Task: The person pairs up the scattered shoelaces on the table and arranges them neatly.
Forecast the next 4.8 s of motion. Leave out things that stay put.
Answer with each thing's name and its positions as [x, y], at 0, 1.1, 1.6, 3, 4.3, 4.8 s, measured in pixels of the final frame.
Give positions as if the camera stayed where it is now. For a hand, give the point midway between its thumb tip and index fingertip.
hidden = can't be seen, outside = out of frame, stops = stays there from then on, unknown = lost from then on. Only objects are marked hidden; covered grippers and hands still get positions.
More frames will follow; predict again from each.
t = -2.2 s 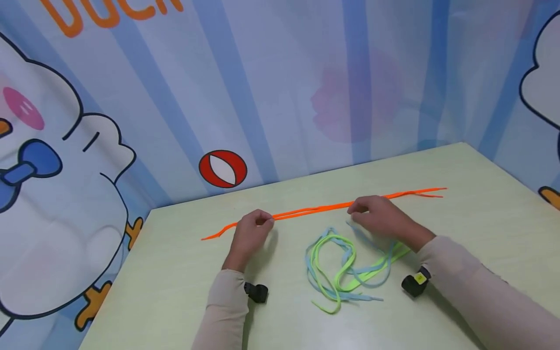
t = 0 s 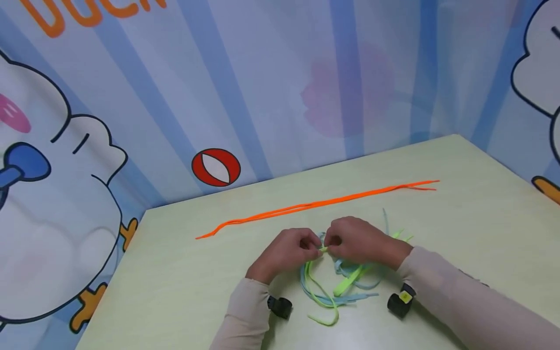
neon green shoelace: [325, 250] [325, 242] [323, 244] [319, 243] [326, 225] [327, 220]
left hand: [316, 244] [313, 239] [312, 237] [306, 234] [267, 218] [259, 214]
right hand: [324, 243] [328, 239] [326, 241] [321, 241] [330, 226] [331, 222]

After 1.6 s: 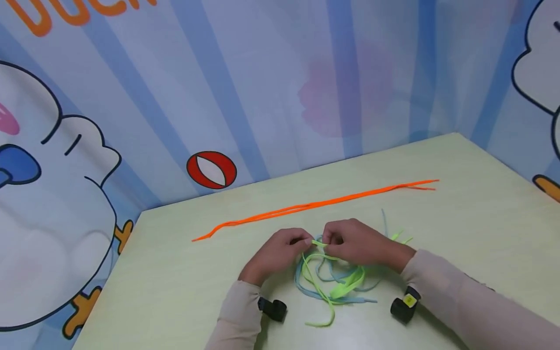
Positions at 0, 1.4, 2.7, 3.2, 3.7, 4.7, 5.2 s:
neon green shoelace: [320, 246] [316, 245] [323, 227] [324, 222] [323, 225] [327, 187] [318, 189]
left hand: [310, 238] [303, 236] [263, 219] [255, 215] [252, 214] [247, 212] [244, 210]
right hand: [323, 243] [318, 243] [327, 228] [328, 224] [327, 229] [355, 187] [368, 178]

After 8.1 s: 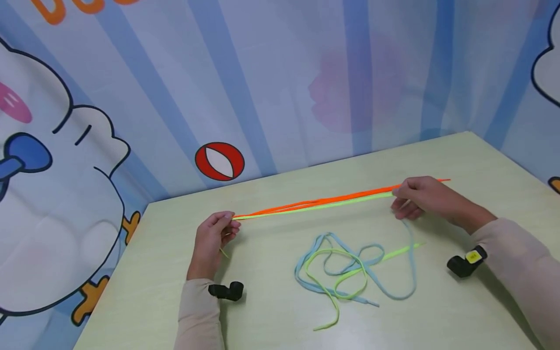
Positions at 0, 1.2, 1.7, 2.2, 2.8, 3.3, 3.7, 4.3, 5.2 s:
neon green shoelace: [318, 207] [317, 219] stops
left hand: [235, 210] [232, 222] [228, 223] [224, 222] [217, 218] [209, 218] [206, 219] [195, 222] [212, 212]
right hand: [386, 196] [394, 202] [392, 200] [392, 198] [394, 197] [394, 195] [396, 195] [400, 193] [409, 182]

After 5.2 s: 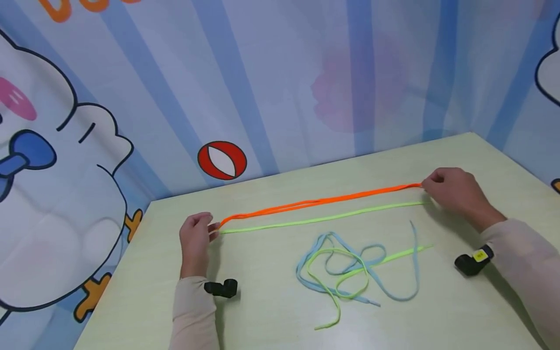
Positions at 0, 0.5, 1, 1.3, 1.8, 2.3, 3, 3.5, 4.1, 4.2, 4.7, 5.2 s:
neon green shoelace: [364, 264] [364, 264] [364, 264] [364, 264] [364, 264] [364, 264] [363, 264] [364, 264] [365, 258] [365, 257] [365, 252] [364, 252]
left hand: [214, 210] [244, 209] [272, 215] [279, 215] [303, 224] [315, 236] [320, 248] [321, 254] [319, 251] [319, 250] [316, 249] [315, 247]
right hand: [412, 182] [401, 179] [388, 185] [377, 192] [360, 209] [345, 227] [343, 247] [345, 251] [349, 245] stops

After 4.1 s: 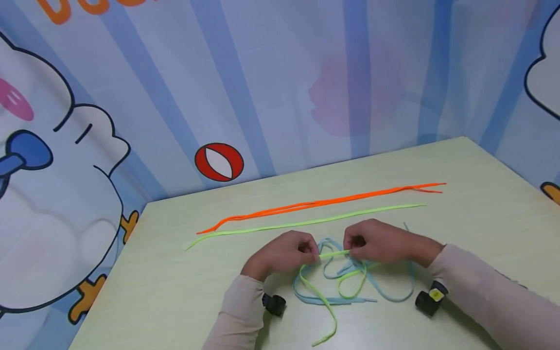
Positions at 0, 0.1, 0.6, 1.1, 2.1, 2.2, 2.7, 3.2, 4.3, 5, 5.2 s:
neon green shoelace: [360, 260] [360, 259] [359, 254] [359, 254] [350, 235] [350, 234] [346, 227] [333, 222] [317, 216] [312, 208] [311, 205]
left hand: [314, 252] [314, 252] [311, 251] [311, 249] [298, 233] [294, 232] [277, 224] [264, 218] [248, 210] [242, 211] [241, 209]
right hand: [344, 246] [345, 245] [343, 244] [343, 244] [344, 228] [344, 227] [344, 221] [345, 217] [347, 213] [353, 203] [359, 197]

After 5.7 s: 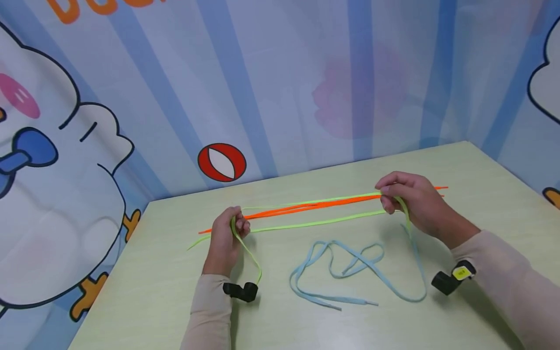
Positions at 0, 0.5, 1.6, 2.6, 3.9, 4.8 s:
neon green shoelace: [314, 200] [317, 199] [314, 211] [314, 226] stops
left hand: [243, 209] [250, 210] [237, 221] [227, 229] [215, 230] [233, 228]
right hand: [370, 189] [380, 181] [401, 190] [406, 198] [408, 200] [408, 187]

